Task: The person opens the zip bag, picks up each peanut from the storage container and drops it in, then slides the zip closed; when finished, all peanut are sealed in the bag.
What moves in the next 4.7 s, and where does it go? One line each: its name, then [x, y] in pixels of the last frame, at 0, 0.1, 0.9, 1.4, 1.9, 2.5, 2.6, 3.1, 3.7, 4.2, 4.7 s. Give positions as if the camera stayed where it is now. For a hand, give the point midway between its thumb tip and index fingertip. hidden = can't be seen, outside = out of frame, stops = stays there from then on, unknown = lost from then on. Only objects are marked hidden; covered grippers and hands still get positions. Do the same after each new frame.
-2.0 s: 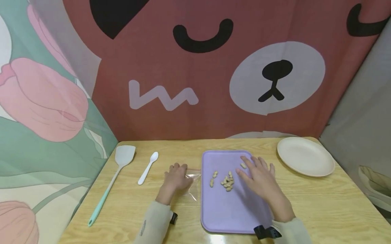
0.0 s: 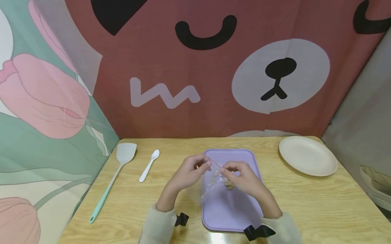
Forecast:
clear plastic zip bag: [210, 180] [212, 180] [217, 177] [220, 177] [220, 176] [221, 174] [221, 175] [220, 170] stops
left hand: [213, 166] [215, 168] [222, 167] [223, 166] [223, 167] [224, 166] [223, 167] [214, 166] [228, 164] stops
right hand: [222, 172] [223, 172] [224, 171] [224, 170] [225, 171] [224, 167] [224, 167] [230, 165] stops

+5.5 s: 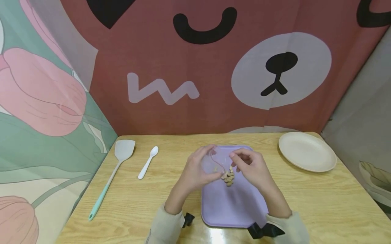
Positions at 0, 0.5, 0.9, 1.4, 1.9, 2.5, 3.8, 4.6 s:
clear plastic zip bag: [218, 166] [211, 165] [208, 164] [209, 165] [210, 166] stops
peanut in shell: hidden hidden [245, 161] [244, 159] [243, 160] [238, 158] [212, 155] [210, 158]
right hand: [231, 157] [235, 160] [247, 154] [245, 159] [243, 161] [239, 158] [213, 156] [210, 158]

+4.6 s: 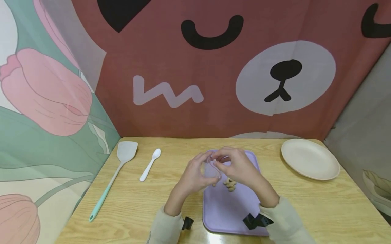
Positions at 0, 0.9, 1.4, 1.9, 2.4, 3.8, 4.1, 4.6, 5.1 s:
clear plastic zip bag: [211, 172] [201, 171] [203, 170] [204, 170] [207, 170] [210, 172] stops
peanut in shell: hidden hidden hidden [232, 174] [232, 173] [229, 160] [228, 157] [225, 153] [220, 155]
left hand: [218, 165] [210, 164] [211, 164] [212, 164] [213, 164] [216, 165] [216, 165] [218, 165] [220, 167]
right hand: [214, 162] [226, 166] [231, 172] [233, 174] [234, 174] [230, 162] [229, 159] [226, 155] [221, 157]

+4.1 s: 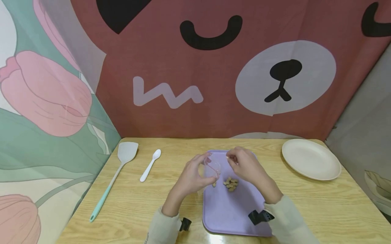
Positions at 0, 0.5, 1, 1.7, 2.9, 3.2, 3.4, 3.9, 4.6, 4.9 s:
peanut in shell: [228, 157] [225, 153] [220, 155] [215, 162] hidden hidden hidden hidden hidden hidden
right hand: [229, 159] [226, 155] [220, 157] [216, 162] [234, 168] [235, 174] [235, 179] [233, 180] [235, 177] [235, 173]

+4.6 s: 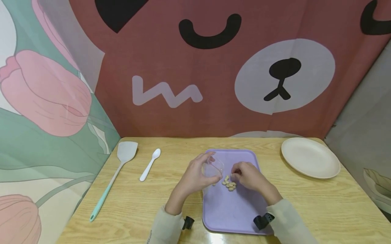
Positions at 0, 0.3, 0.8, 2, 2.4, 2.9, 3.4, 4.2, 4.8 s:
peanut in shell: [233, 176] [233, 172] [231, 166] [216, 160] [214, 162] hidden hidden hidden hidden
right hand: [234, 176] [234, 172] [233, 167] [218, 162] [215, 165] [215, 165] [222, 160] [228, 171] [228, 176]

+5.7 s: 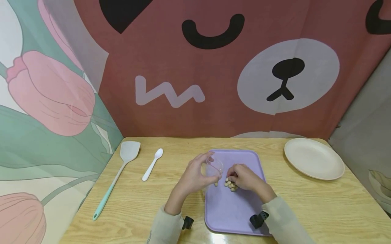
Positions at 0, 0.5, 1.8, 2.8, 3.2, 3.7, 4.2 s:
peanut in shell: [227, 179] [226, 172] [218, 158] hidden hidden hidden hidden
right hand: [230, 179] [230, 171] [221, 159] [222, 164] [235, 170] [237, 182] [233, 184]

